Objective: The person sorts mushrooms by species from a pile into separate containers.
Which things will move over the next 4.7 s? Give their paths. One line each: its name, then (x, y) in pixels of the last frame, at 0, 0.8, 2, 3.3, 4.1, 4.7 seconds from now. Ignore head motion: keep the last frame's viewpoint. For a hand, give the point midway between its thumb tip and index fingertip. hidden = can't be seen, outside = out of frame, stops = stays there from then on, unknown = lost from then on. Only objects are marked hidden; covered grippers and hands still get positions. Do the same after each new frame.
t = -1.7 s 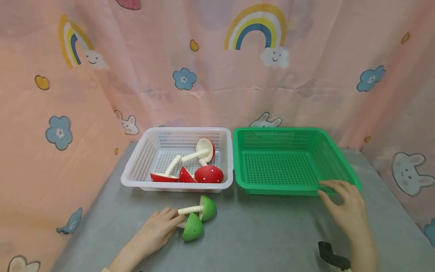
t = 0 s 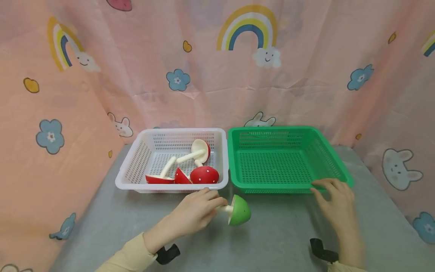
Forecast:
green-capped toy mushroom: (236, 210) (274, 186) (284, 174) (252, 158) stops
left hand: (229, 207) (264, 187) (276, 175) (261, 167) (243, 181) (225, 201)

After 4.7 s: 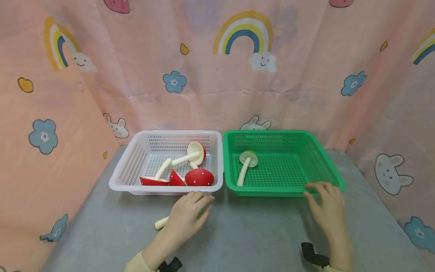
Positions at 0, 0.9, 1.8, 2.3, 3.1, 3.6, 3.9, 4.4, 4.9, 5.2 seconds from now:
green-capped toy mushroom: (162, 223) (193, 212) (194, 212) (207, 216) (245, 206) (262, 183) (270, 174) (272, 167) (269, 171) (267, 177)
left hand: (218, 203) (194, 212) (189, 214) (202, 217) (237, 205) (255, 184) (264, 175) (268, 168) (268, 170) (268, 174)

